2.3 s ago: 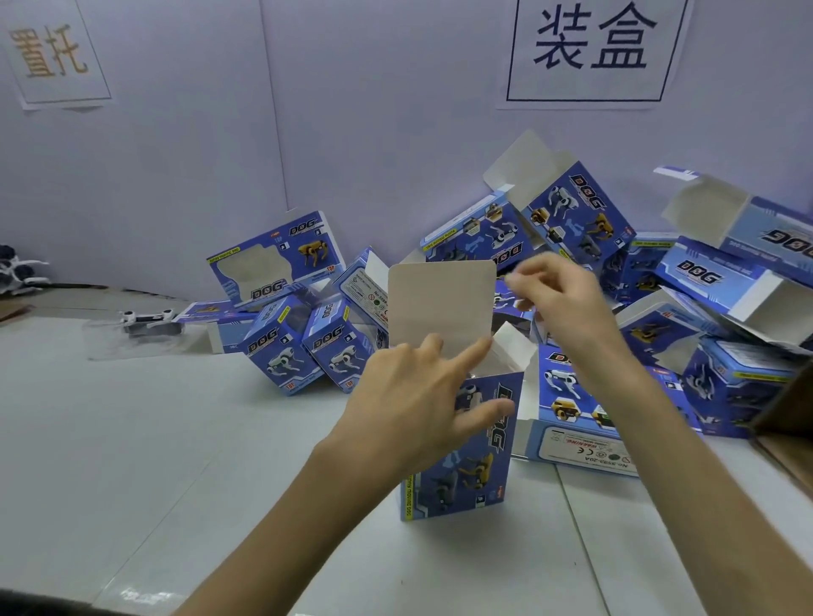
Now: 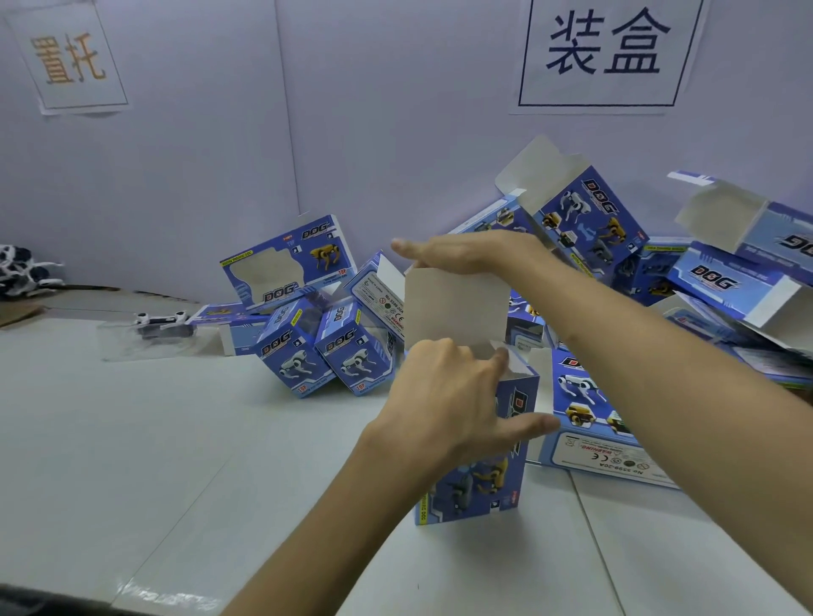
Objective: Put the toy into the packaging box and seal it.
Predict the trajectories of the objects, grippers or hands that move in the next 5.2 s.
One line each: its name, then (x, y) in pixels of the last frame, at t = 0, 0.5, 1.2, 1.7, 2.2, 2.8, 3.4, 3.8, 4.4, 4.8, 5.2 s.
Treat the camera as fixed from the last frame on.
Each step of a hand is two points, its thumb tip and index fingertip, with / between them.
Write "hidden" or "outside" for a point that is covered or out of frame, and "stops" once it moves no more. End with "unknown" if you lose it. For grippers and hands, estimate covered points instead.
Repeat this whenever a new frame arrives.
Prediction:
blue DOG toy box: (476, 447) (478, 446) (478, 445) (484, 439) (479, 442) (518, 458) (513, 457) (513, 461) (512, 456) (508, 459) (505, 457)
left hand: (558, 414)/(492, 357) (549, 426)/(494, 365) (548, 435)/(495, 365) (520, 419)/(508, 344) (481, 418)/(499, 382) (507, 402)/(535, 381) (498, 440)/(510, 433) (491, 422)/(500, 404) (507, 419)/(513, 395) (513, 413)/(521, 395) (494, 398)/(498, 374)

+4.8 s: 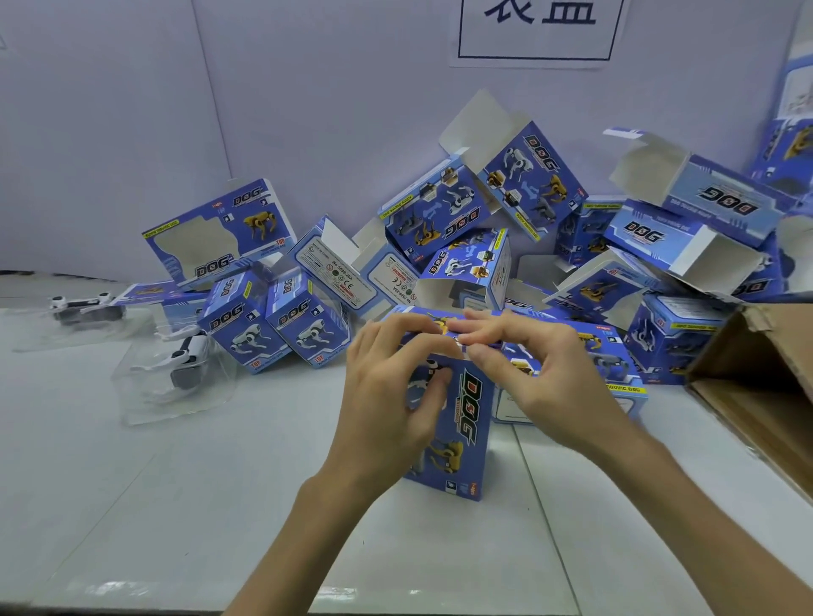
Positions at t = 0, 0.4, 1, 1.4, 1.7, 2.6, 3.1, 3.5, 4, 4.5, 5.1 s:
blue DOG toy box: (442, 413) (439, 411) (438, 412) (461, 410) (460, 397) hidden hidden hidden hidden hidden hidden
blue DOG toy box: (578, 368) (578, 368) (578, 368) (578, 368) (578, 368) (578, 368) (563, 375) (558, 407) (450, 351) (446, 381) (438, 374)
left hand: (447, 369)/(454, 350) (428, 355)/(431, 331) (429, 347)/(425, 316) (427, 384)/(424, 309) (453, 453)/(483, 405) (446, 479)/(452, 448) (446, 478)/(454, 463) (444, 459)/(431, 483) (352, 298)/(359, 340) (403, 299)/(382, 329) (326, 295)/(341, 319)
right hand: (466, 354)/(454, 345) (473, 370)/(461, 335) (474, 366)/(463, 353) (536, 353)/(511, 352) (585, 374)/(510, 413) (656, 416)/(681, 370) (481, 323)/(494, 290) (477, 319)/(487, 329) (483, 278)/(484, 278) (486, 290)/(491, 319) (502, 292)/(476, 307)

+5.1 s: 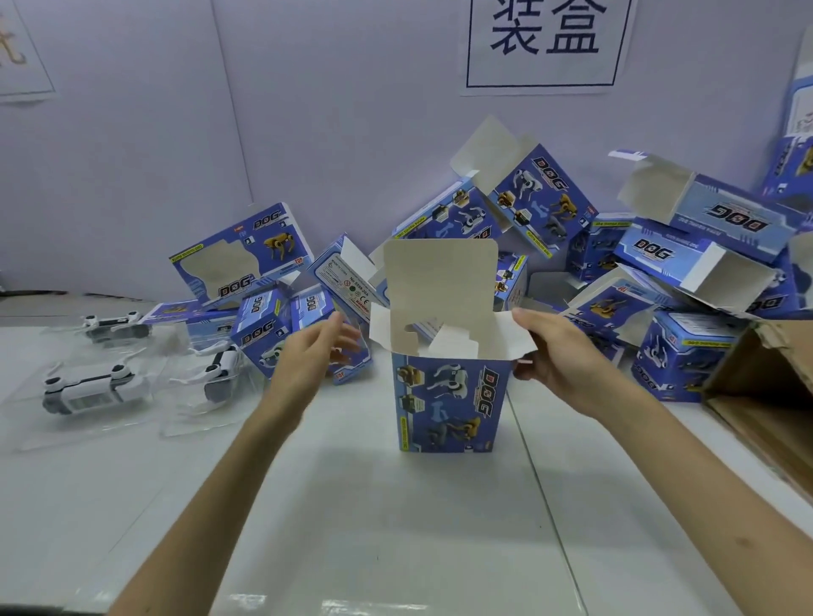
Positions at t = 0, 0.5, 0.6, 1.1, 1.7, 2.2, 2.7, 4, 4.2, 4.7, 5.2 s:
blue DOG toy box: (448, 391) (463, 394) (465, 383) (533, 305) (467, 361) (326, 312) (372, 359) (408, 399) (410, 405) (396, 393) (438, 423)
white robot dog toy in clear tray: (216, 378) (217, 389) (237, 413) (435, 448) (521, 460) (521, 460) (519, 445) (504, 410) (491, 414) (387, 351) (424, 360)
left hand: (342, 315)/(355, 337) (242, 407)/(244, 398) (270, 424)/(273, 413) (533, 469)/(518, 447) (431, 393)/(344, 274) (353, 343)/(284, 309) (388, 398)/(328, 346) (405, 440)/(378, 370) (412, 443)/(389, 369) (391, 402)/(344, 376) (427, 426)/(390, 367)
right hand: (510, 311)/(485, 326) (525, 308)/(502, 322) (533, 303)/(513, 314) (636, 236)/(626, 247) (552, 258)/(526, 267) (547, 452)/(541, 374) (513, 493)/(544, 438) (524, 428)/(529, 373) (491, 435)/(522, 358) (520, 394)/(519, 347) (476, 301)/(478, 337)

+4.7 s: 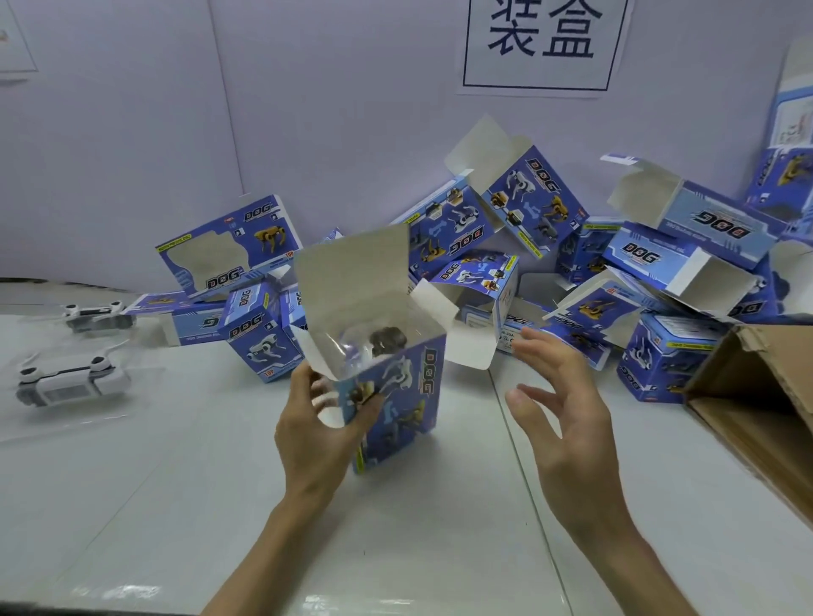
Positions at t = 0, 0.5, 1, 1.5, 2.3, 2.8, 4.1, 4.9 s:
blue DOG toy box: (387, 387) (431, 417) (439, 424) stops
white robot dog toy in clear tray: (379, 345) (417, 354) hidden hidden hidden hidden hidden hidden
left hand: (382, 397)/(334, 370) (417, 421)/(381, 362) (419, 431)/(383, 366) (409, 387)/(355, 318) (464, 370)/(461, 288) (507, 402)/(460, 352) (515, 405)/(476, 351) (507, 406)/(478, 337)
right hand: (511, 390)/(511, 343) (471, 296)/(471, 332) (390, 339)/(426, 362) (400, 350)/(429, 365) (458, 295)/(450, 294) (524, 314)/(492, 294) (372, 213)/(395, 257) (385, 235)/(407, 289)

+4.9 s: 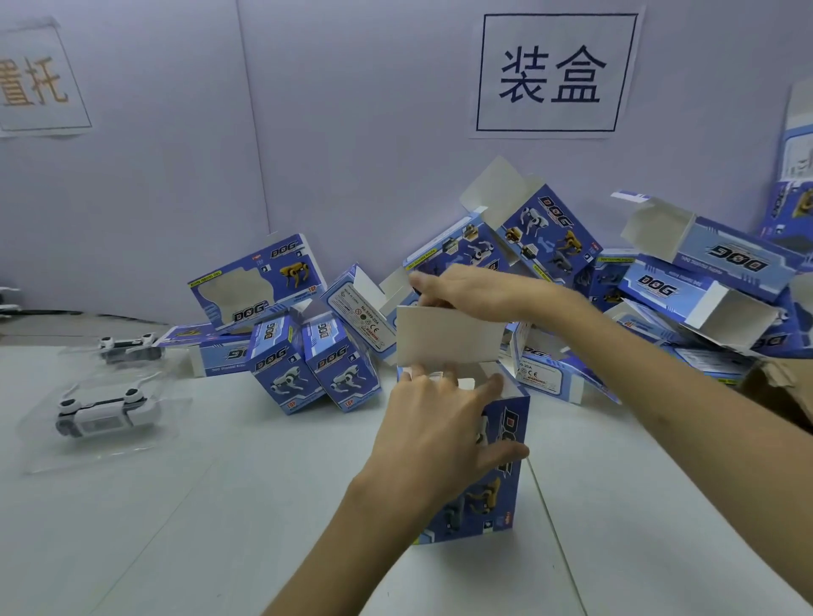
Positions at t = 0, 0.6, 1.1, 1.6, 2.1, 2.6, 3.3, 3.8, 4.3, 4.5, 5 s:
left hand: (530, 444)/(499, 373) (500, 448)/(477, 408) (482, 467)/(480, 447) (482, 494)/(489, 470) (495, 458)/(489, 399) (499, 459)/(492, 398) (434, 406)/(435, 381) (427, 409)/(433, 382) (430, 408)/(437, 390) (430, 405)/(437, 389) (424, 403)/(421, 361)
right hand: (408, 276)/(429, 326) (452, 374)/(418, 356) (460, 393)/(426, 370) (467, 386)/(420, 389) (507, 387)/(491, 361) (509, 391)/(487, 377) (511, 408)/(491, 374) (510, 410)/(491, 377) (509, 408)/(493, 386) (487, 406)/(473, 363) (466, 412)/(456, 378)

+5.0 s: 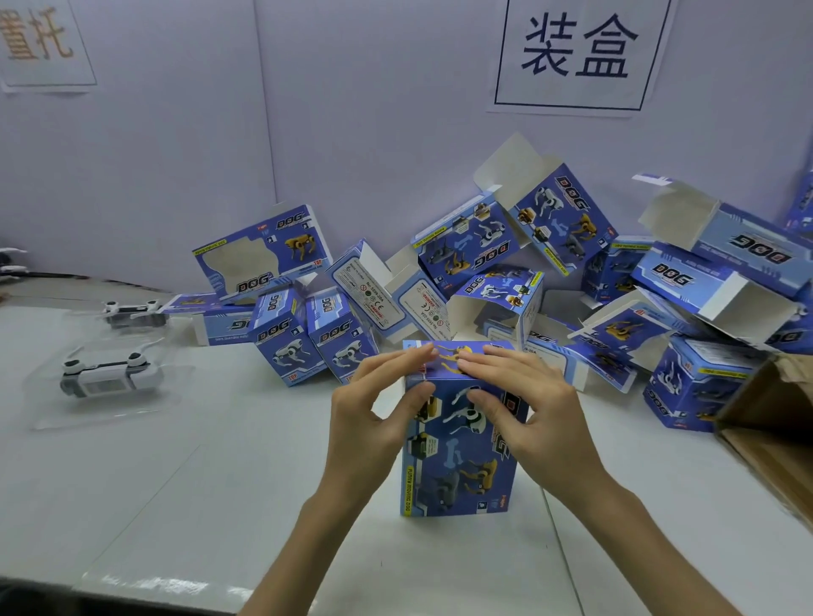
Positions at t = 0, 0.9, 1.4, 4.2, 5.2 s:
blue DOG toy box: (461, 434) (486, 425) (508, 445) hidden hidden
blue DOG toy box: (633, 328) (633, 328) (633, 328) (474, 466) (434, 429)
left hand: (426, 379)/(425, 336) (464, 468)/(441, 366) (472, 526)/(499, 458) (477, 526)/(424, 416) (452, 470)/(384, 413)
right hand: (468, 391)/(461, 356) (568, 402)/(531, 394) (565, 467)/(528, 476) (516, 235)/(495, 260) (489, 351)/(469, 370)

